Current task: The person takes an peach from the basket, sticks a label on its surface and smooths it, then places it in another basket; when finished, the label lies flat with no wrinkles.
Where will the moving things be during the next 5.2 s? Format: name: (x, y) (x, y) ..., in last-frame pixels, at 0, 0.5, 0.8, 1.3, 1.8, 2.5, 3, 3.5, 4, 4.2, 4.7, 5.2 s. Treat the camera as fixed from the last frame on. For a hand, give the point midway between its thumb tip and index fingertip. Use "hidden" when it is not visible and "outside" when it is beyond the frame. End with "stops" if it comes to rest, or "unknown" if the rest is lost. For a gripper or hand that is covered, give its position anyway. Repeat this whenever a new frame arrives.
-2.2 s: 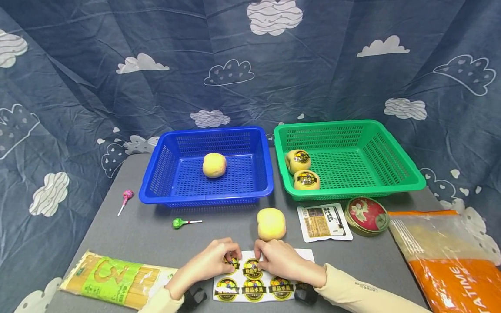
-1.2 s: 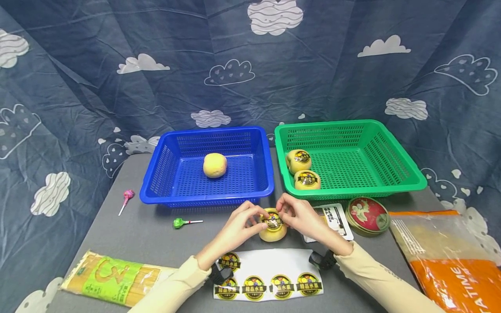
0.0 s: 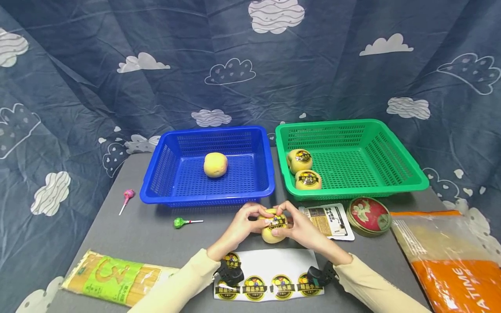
yellow peach: (274, 227) (272, 228) (273, 228) (273, 228) (273, 228) (274, 229) (274, 229) (273, 230) (280, 230) (302, 217) (337, 167) (336, 174)
round yellow and black label: (276, 222) (272, 223) (273, 225) (273, 225) (274, 224) (273, 226) (273, 226) (273, 226) (278, 227) (299, 215) (337, 162) (339, 170)
left hand: (277, 218) (279, 222) (280, 225) (282, 225) (278, 220) (279, 219) (278, 221) (280, 224) (295, 228) (315, 217) (352, 165) (350, 173)
right hand: (282, 222) (285, 219) (287, 217) (287, 214) (288, 217) (287, 218) (287, 216) (289, 219) (346, 197) (367, 193) stops

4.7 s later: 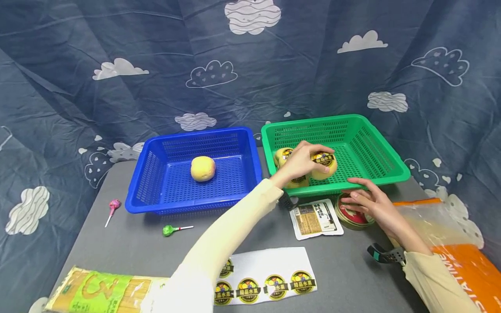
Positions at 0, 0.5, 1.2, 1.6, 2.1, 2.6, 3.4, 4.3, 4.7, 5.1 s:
yellow peach: (323, 164) (322, 170) (313, 171) stops
yellow peach: (203, 169) (203, 169) (203, 169) (203, 169) (203, 169) (203, 169) (207, 169) (213, 153) (250, 207) (251, 224)
left hand: (337, 161) (336, 169) (326, 148) (261, 160) (218, 198) stops
right hand: (355, 187) (355, 186) (354, 185) (337, 163) (247, 128) (211, 151) (214, 163) (223, 146) (257, 196) (259, 218)

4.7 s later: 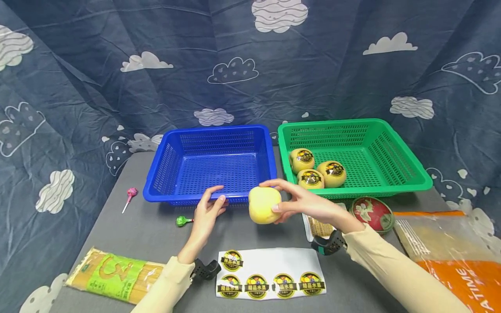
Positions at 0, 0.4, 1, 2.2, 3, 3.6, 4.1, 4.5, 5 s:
yellow peach: (265, 205) (265, 223) (267, 225) stops
round yellow and black label: (231, 261) (231, 261) (231, 261) (233, 265) (267, 223) stops
left hand: (232, 191) (232, 191) (236, 208) (239, 263) (268, 221) (273, 221) (272, 225) stops
right hand: (273, 195) (273, 217) (273, 221) (251, 259) (280, 215) (277, 223) (279, 222) stops

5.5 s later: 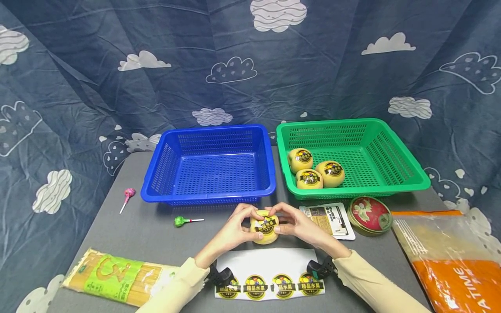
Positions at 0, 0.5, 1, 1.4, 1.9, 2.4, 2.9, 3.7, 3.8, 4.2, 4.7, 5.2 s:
yellow peach: (265, 228) (265, 229) (265, 229) (265, 228) (264, 228) (265, 228) (264, 229) (265, 228) (264, 228) (288, 219) (322, 154) (331, 148)
round yellow and black label: (265, 224) (266, 226) (266, 225) (265, 225) (266, 225) (265, 225) (264, 225) (265, 226) (264, 225) (285, 215) (322, 146) (333, 142)
left hand: (269, 227) (270, 221) (270, 219) (269, 219) (267, 219) (269, 218) (267, 217) (277, 225) (278, 224) (299, 216) (336, 148) (338, 144)
right hand: (278, 221) (278, 215) (277, 215) (276, 217) (278, 221) (279, 218) (277, 214) (288, 213) (298, 209) (364, 192) (382, 190) (383, 190)

